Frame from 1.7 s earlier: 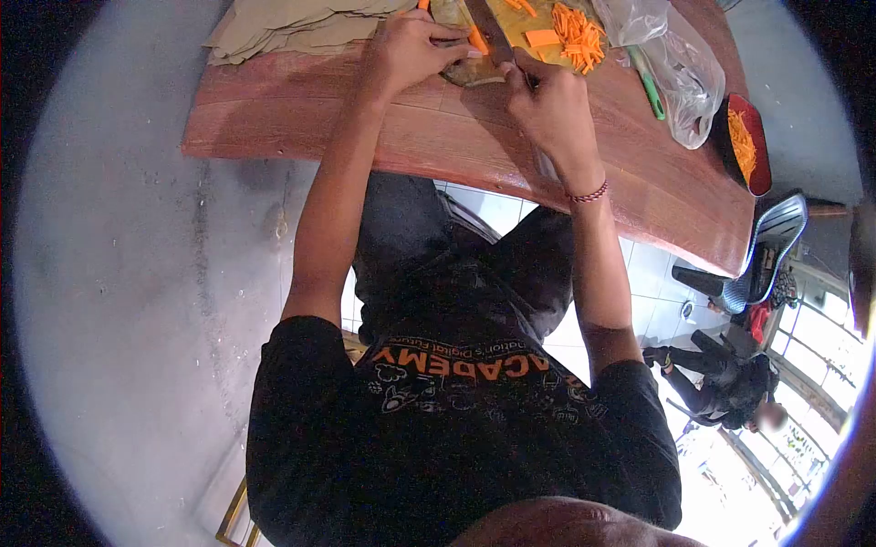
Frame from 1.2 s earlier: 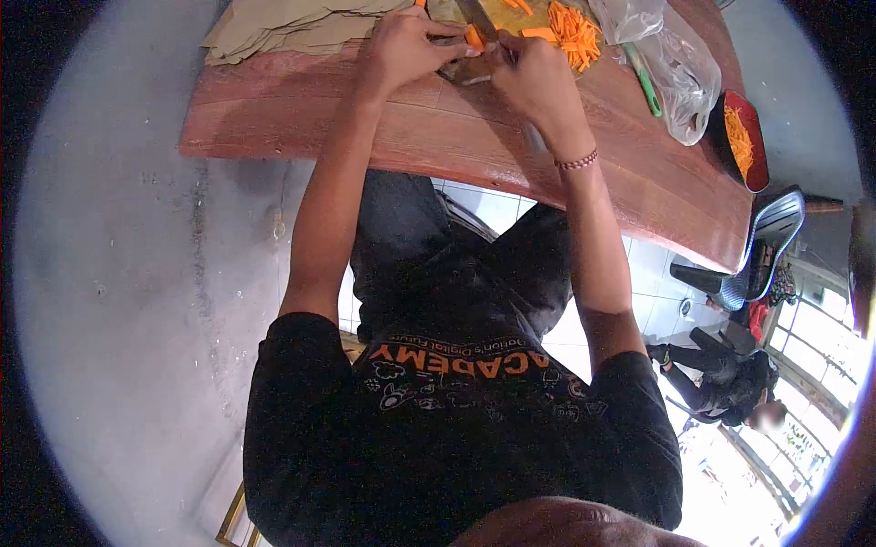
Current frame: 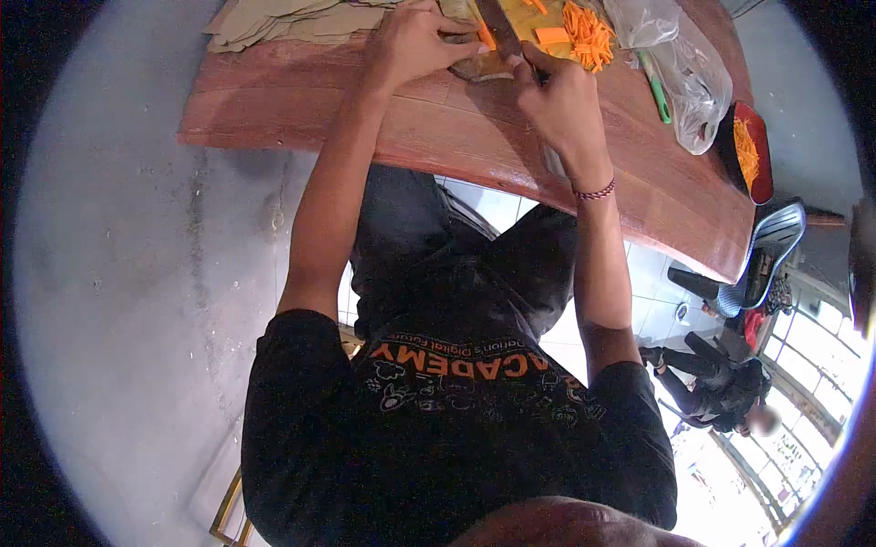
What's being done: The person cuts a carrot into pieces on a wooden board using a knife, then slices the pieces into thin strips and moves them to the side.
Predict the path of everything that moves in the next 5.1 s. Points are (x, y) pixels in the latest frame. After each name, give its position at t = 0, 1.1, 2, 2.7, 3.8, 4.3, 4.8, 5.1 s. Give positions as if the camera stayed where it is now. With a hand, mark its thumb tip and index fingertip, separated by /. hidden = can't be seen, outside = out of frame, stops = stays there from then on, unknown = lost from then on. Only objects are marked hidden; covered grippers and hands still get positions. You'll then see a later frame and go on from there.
large steel kitchen knife: (508, 44) (502, 39) (518, 49) (512, 47) (497, 27) (538, 24) (505, 44) (496, 45)
carrot piece: (486, 37) (485, 33) (486, 33) (486, 34) (484, 31) (513, 45) (514, 34) (514, 34)
left hand: (477, 54)/(465, 26) (478, 51)/(470, 23) (480, 50)/(465, 23) (479, 48)/(466, 22) (474, 49)/(463, 26) (495, 44)/(495, 27) (500, 59)/(498, 40) (493, 52)/(503, 36)
right hand: (518, 63)/(520, 58) (506, 55)/(507, 46) (528, 64)/(535, 66) (521, 63)/(523, 56) (495, 45)/(512, 47) (544, 34)/(547, 36) (515, 84)/(529, 67) (509, 86)/(525, 77)

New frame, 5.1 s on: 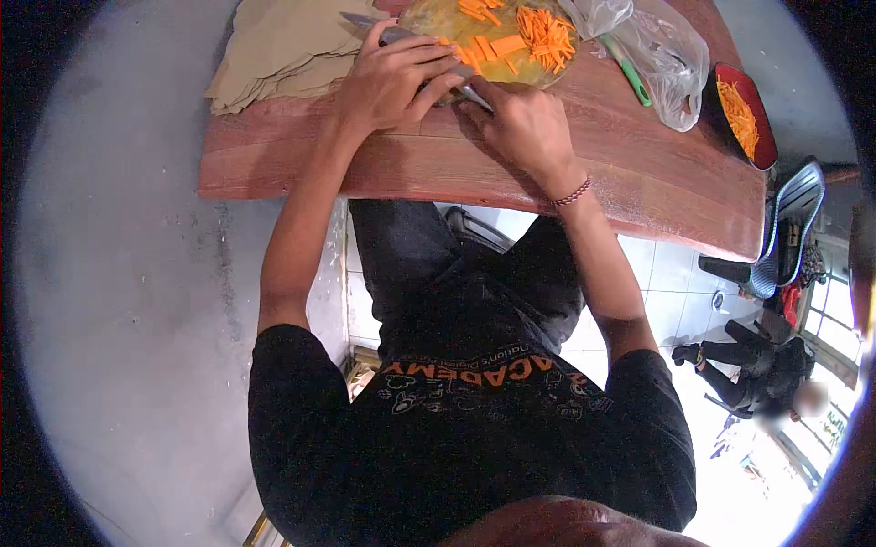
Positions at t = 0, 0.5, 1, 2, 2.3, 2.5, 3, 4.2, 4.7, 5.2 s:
large steel kitchen knife: (446, 71) (446, 79) (465, 79) (492, 2) outside outside outside (533, 49) (525, 39) (585, 29)
flat rectangular carrot slice: (508, 45) (509, 45) (478, 46) (401, 55) (465, 29) (465, 16) hidden hidden hidden hidden
left hand: (446, 78)/(455, 60) (503, 53)/(490, 40) outside (408, 63)/(404, 55) (486, 60)/(457, 21) (480, 36)/(452, 2) (459, 24)/(441, 8) (485, 45)/(479, 23) (484, 23)/(488, 16) (523, 4)/outside
right hand: (466, 107)/(482, 94) (471, 124)/(481, 96) (492, 115)/(495, 90) (533, 9)/outside outside outside outside (551, 76)/(544, 71) (546, 59)/(534, 52) (599, 49)/(579, 44)

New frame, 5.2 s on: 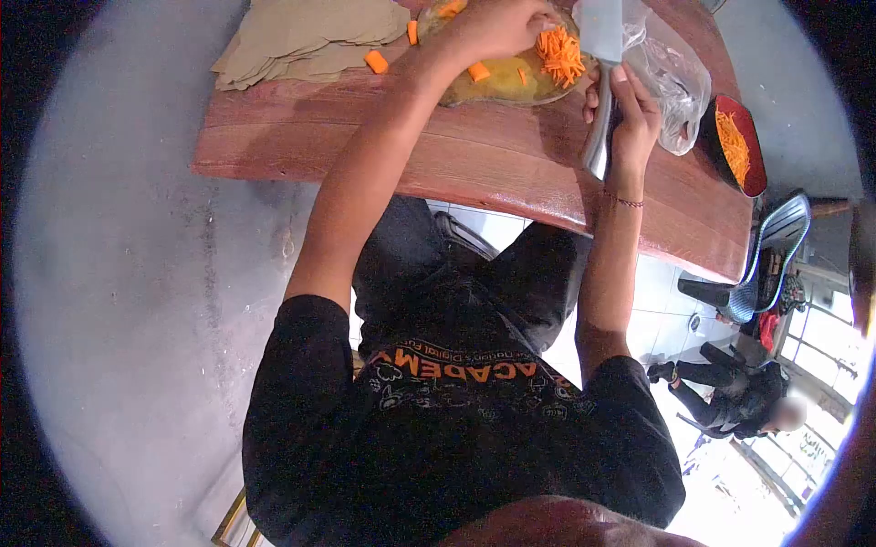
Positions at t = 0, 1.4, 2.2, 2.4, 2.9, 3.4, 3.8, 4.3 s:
large steel kitchen knife: (602, 49) (592, 57) (524, 98) (522, 99) (509, 90) (500, 70) (507, 85) (485, 62)
left hand: (547, 19)/(556, 8) (533, 32)/(537, 10) (479, 82)/(463, 57) (481, 81)/(464, 58) (479, 82)/(459, 60) (481, 85)/(464, 62) stops
right hand: (614, 70)/(594, 63) (594, 82)/(596, 73) (548, 131)/(545, 122) (542, 135)/(543, 120) (533, 133)/(537, 114) (519, 104)/(521, 88) (523, 110)/(523, 100) (497, 100)/(505, 79)

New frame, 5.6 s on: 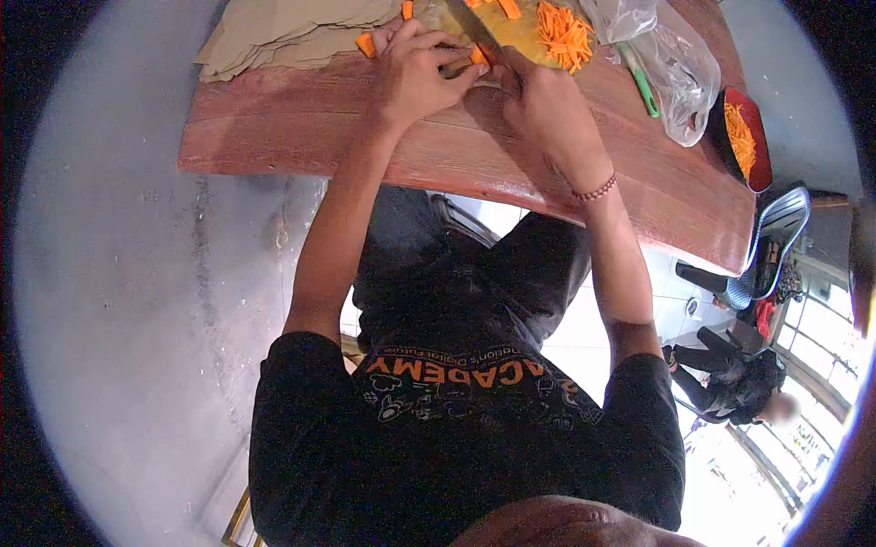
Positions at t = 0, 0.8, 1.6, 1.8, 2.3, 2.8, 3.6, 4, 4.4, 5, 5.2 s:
large steel kitchen knife: (489, 46) (493, 59) (498, 58) (494, 60) (476, 39) (492, 56) (488, 50) (510, 54) stops
carrot piece: (479, 56) (478, 58) (478, 59) (477, 59) (477, 60) (478, 60) (480, 59) (482, 60) (479, 64) (457, 56) (455, 50)
left hand: (480, 72)/(467, 54) (476, 73)/(465, 54) (477, 73)/(464, 53) (474, 72)/(463, 54) (472, 71)/(465, 53) (478, 73)/(461, 57) (477, 76)/(463, 61) (491, 76)/(472, 49) (476, 71)/(465, 54) (465, 57)/(455, 42) (455, 54)/(446, 44)
right hand: (501, 81)/(506, 64) (501, 93)/(506, 73) (513, 78)/(512, 61) (511, 89)/(508, 70) (481, 73)/(493, 51) (508, 81)/(507, 63) (504, 80)/(503, 56) (521, 74)/(519, 55) stops

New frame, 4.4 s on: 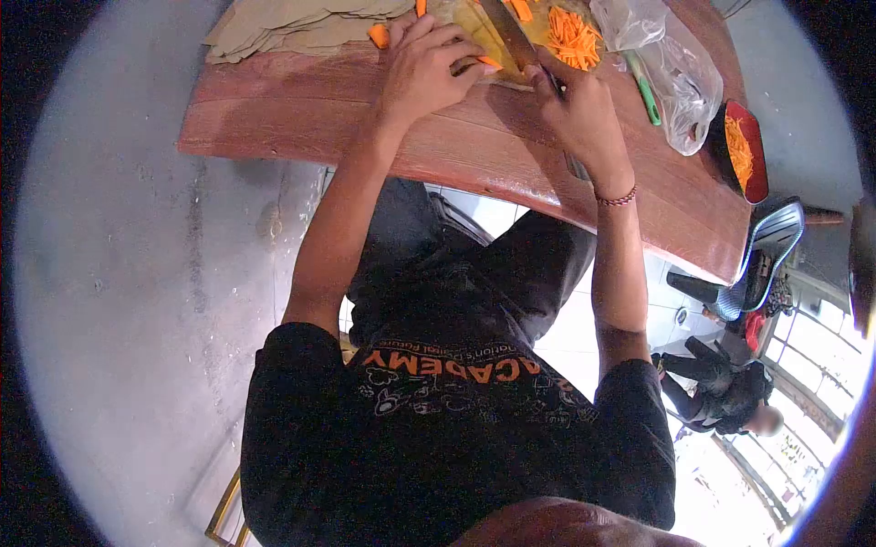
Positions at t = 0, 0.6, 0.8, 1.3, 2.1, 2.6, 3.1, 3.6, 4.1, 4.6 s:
large steel kitchen knife: (524, 55) (518, 54) (520, 53) (524, 52) (522, 58) (493, 39) (507, 58) (506, 62) (488, 53) (499, 42)
carrot piece: (490, 62) (469, 53) (467, 46) (475, 54) (492, 66) (486, 66) (485, 60) stops
left hand: (486, 69)/(476, 51) (477, 54)/(467, 39) (467, 50)/(458, 40) (483, 56)/(474, 41) (476, 75)/(470, 57) (489, 81)/(479, 55) (486, 78)/(472, 47) (483, 76)/(471, 59) stops
right hand: (538, 73)/(533, 55) (532, 71)/(528, 56) (535, 71)/(532, 57) (539, 73)/(535, 55) (540, 83)/(532, 66) (509, 61)/(505, 46) (525, 81)/(521, 68) (525, 85)/(520, 76) (501, 98)/(499, 77) (511, 64)/(509, 51)

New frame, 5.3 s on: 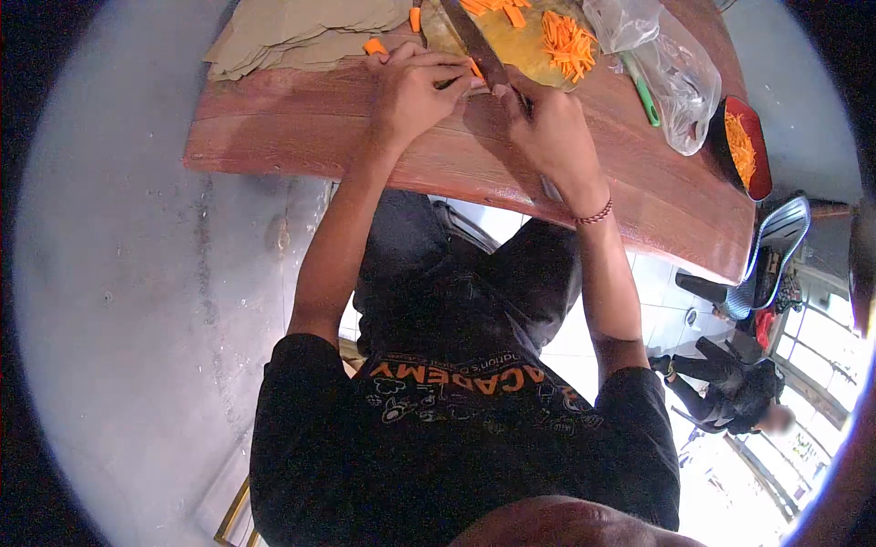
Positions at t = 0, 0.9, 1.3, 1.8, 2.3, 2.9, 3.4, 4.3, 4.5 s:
large steel kitchen knife: (493, 71) (483, 56) (487, 40) (522, 45) (502, 82) (504, 0) (491, 8) (505, 16) (509, 15)
carrot piece: (475, 68) (474, 67) (481, 71) (482, 57) (478, 51) hidden hidden hidden hidden
left hand: (471, 80)/(465, 73) (468, 79)/(462, 66) (472, 80)/(467, 66) (486, 71)/(478, 54) (404, 75)/(400, 71) (421, 63)/(418, 43) (496, 36)/(497, 1) (490, 3)/outside (493, 16)/outside
right hand: (501, 91)/(503, 75) (493, 89)/(500, 83) (496, 58)/(498, 53) (533, 62)/(531, 51) (539, 107)/(534, 86) (520, 24)/(515, 3) (529, 36)/(518, 17) (533, 42)/(521, 25) (537, 47)/(526, 28)

